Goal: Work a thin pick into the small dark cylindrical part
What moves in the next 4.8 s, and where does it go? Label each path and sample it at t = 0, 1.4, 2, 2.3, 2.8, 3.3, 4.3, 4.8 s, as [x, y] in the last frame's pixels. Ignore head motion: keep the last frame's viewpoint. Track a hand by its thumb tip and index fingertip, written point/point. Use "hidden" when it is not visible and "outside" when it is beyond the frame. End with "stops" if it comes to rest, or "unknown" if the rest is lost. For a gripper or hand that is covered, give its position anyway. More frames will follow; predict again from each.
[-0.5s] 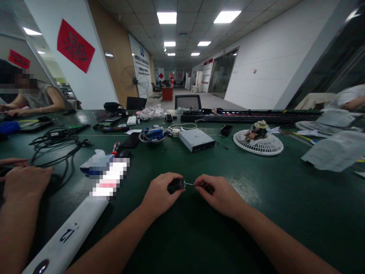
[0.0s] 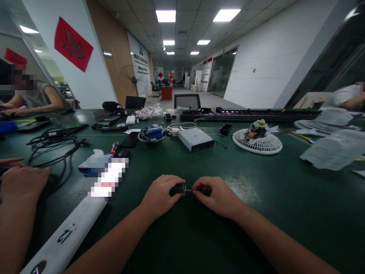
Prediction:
small dark cylindrical part: [177, 189] [176, 187] [180, 194] [180, 197] [181, 197] [175, 183] [178, 189] [178, 190]
left hand: [181, 194]/[186, 183] [181, 192]/[185, 181] [185, 201]/[192, 189] [187, 203]/[194, 194] [186, 202]/[194, 190] [179, 187]/[182, 176] [181, 192]/[187, 183] [182, 193]/[188, 184]
right hand: [196, 191]/[192, 193] [191, 188]/[196, 190] [191, 191]/[191, 191] [188, 199]/[192, 192] [190, 194]/[190, 192] [197, 185]/[193, 185] [197, 188]/[192, 189] [196, 190]/[190, 192]

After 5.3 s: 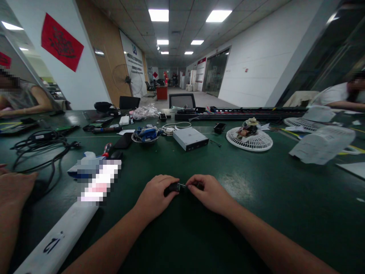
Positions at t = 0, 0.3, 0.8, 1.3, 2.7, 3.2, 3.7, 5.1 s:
small dark cylindrical part: [172, 188] [168, 184] [168, 180] [172, 192] [168, 185] [171, 189] [171, 189] [173, 194]
thin metal pick with dark handle: [192, 186] [196, 177] [188, 184] [190, 185] [194, 183] [192, 186] [192, 187] [197, 184]
left hand: [175, 192]/[180, 181] [172, 186]/[175, 175] [170, 183]/[173, 173] [179, 197]/[183, 187] [173, 189]/[175, 181] [175, 193]/[179, 185] [176, 193]/[181, 183] [179, 198]/[184, 188]
right hand: [190, 186]/[185, 188] [192, 180]/[191, 175] [184, 187]/[180, 185] [183, 191]/[185, 188] [194, 186]/[189, 185] [192, 189]/[187, 189] [191, 188]/[190, 190] [186, 190]/[180, 190]

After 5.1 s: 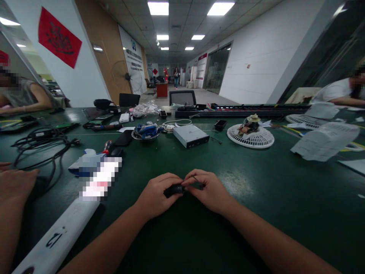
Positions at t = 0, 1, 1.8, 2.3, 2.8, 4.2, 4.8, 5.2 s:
small dark cylindrical part: [173, 190] [171, 183] [172, 187] [173, 188] [172, 187] [172, 184] [176, 193] [169, 182]
thin metal pick with dark handle: [197, 180] [192, 182] [194, 185] [193, 188] [193, 187] [193, 181] [190, 182] [194, 180]
tiny dark end cap: hidden [177, 181] [180, 185] [180, 187] [179, 186] [178, 183] [183, 192] [176, 180]
left hand: [179, 195]/[184, 185] [174, 187]/[178, 177] [176, 190]/[182, 181] [175, 191]/[182, 183] [174, 190]/[182, 181] [174, 188]/[180, 175] [182, 199]/[191, 186] [173, 185]/[177, 175]
right hand: [186, 186]/[181, 186] [191, 184]/[184, 184] [191, 188]/[185, 188] [190, 188]/[186, 191] [188, 188]/[184, 191] [186, 187]/[184, 186] [184, 193]/[187, 190] [194, 182]/[190, 183]

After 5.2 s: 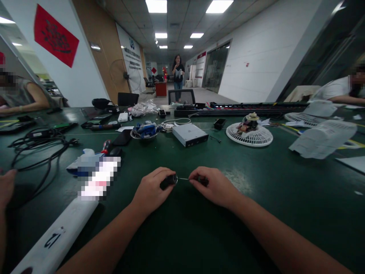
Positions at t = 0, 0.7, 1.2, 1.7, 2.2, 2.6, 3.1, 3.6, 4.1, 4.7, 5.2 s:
small dark cylindrical part: [168, 181] [172, 187] [173, 188] [172, 187] [172, 186] [169, 182] [172, 185] [173, 191] [168, 180] [170, 183] [171, 183]
thin metal pick with dark handle: [193, 179] [193, 184] [193, 184] [193, 186] [194, 182] [192, 174] [197, 171] [190, 179] [192, 179] [192, 184] [193, 183]
tiny dark end cap: [175, 179] [179, 185] [180, 187] [179, 187] [189, 172] [186, 176] [182, 181] [180, 189] [174, 178] [176, 181] [184, 184]
left hand: [172, 184]/[176, 175] [174, 190]/[181, 181] [175, 191]/[182, 182] [174, 190]/[181, 182] [174, 188]/[181, 180] [173, 185]/[177, 175] [177, 189]/[181, 178] [178, 192]/[185, 185] [170, 183]/[173, 175] [171, 187]/[176, 178] [172, 187]/[177, 177]
right hand: [193, 181]/[189, 182] [190, 186]/[186, 188] [191, 187]/[188, 189] [191, 188]/[188, 190] [191, 184]/[195, 187] [190, 174]/[186, 161] [184, 182]/[183, 179] [180, 188]/[184, 187] [191, 182]/[187, 181] [190, 186]/[185, 187] [191, 183]/[191, 186]

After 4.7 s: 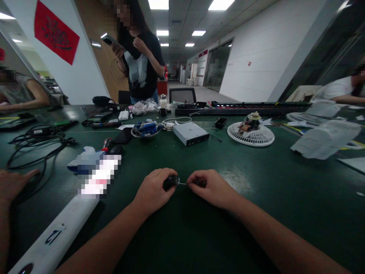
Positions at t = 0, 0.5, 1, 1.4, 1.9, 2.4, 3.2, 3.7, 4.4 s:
small dark cylindrical part: [171, 181] [171, 181] [169, 178] [174, 186] [172, 185] [171, 181] [170, 180] [169, 180] [173, 188]
tiny dark end cap: [177, 180] [185, 183] [184, 184] [183, 184] [180, 182] [177, 180] [181, 181] [181, 179] hidden
left hand: [172, 185]/[178, 176] [173, 185]/[178, 176] [170, 182]/[174, 173] [178, 189]/[184, 180] [179, 189]/[182, 181] [173, 186]/[177, 176] [173, 183]/[176, 174] [172, 183]/[175, 175] [178, 192]/[183, 185]
right hand: [191, 185]/[186, 186] [192, 182]/[192, 184] [186, 186]/[183, 185] [186, 183]/[184, 184] [185, 183]/[185, 183] [191, 183]/[187, 183] [195, 181]/[199, 184] [186, 185]/[183, 180] [185, 186]/[185, 186]

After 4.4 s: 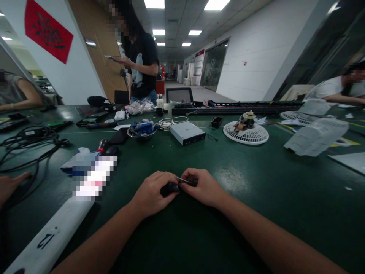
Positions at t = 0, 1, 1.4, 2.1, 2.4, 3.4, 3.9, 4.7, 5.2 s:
small dark cylindrical part: [169, 188] [169, 190] [169, 189] [165, 178] [168, 181] [165, 178] [163, 174] [175, 187] [175, 188]
thin metal pick with dark handle: [187, 181] [188, 183] [187, 178] [190, 178] [188, 183] [189, 188] [190, 177] [192, 174] [187, 180]
tiny dark end cap: hidden [180, 187] [179, 186] [171, 176] [174, 180] [171, 176] [168, 171] [184, 185] [184, 187]
left hand: [175, 192]/[179, 185] [175, 193]/[177, 193] [175, 192]/[176, 193] [169, 183]/[168, 179] [171, 187]/[172, 182] [168, 181]/[170, 172] [165, 178]/[165, 170] [177, 191]/[183, 182] [178, 194]/[184, 183]
right hand: [181, 185]/[181, 185] [181, 188]/[183, 186] [179, 186]/[183, 186] [189, 180]/[185, 180] [187, 185]/[183, 185] [185, 202]/[186, 196] [186, 183]/[184, 182] [183, 188]/[187, 183] [181, 189]/[182, 185]

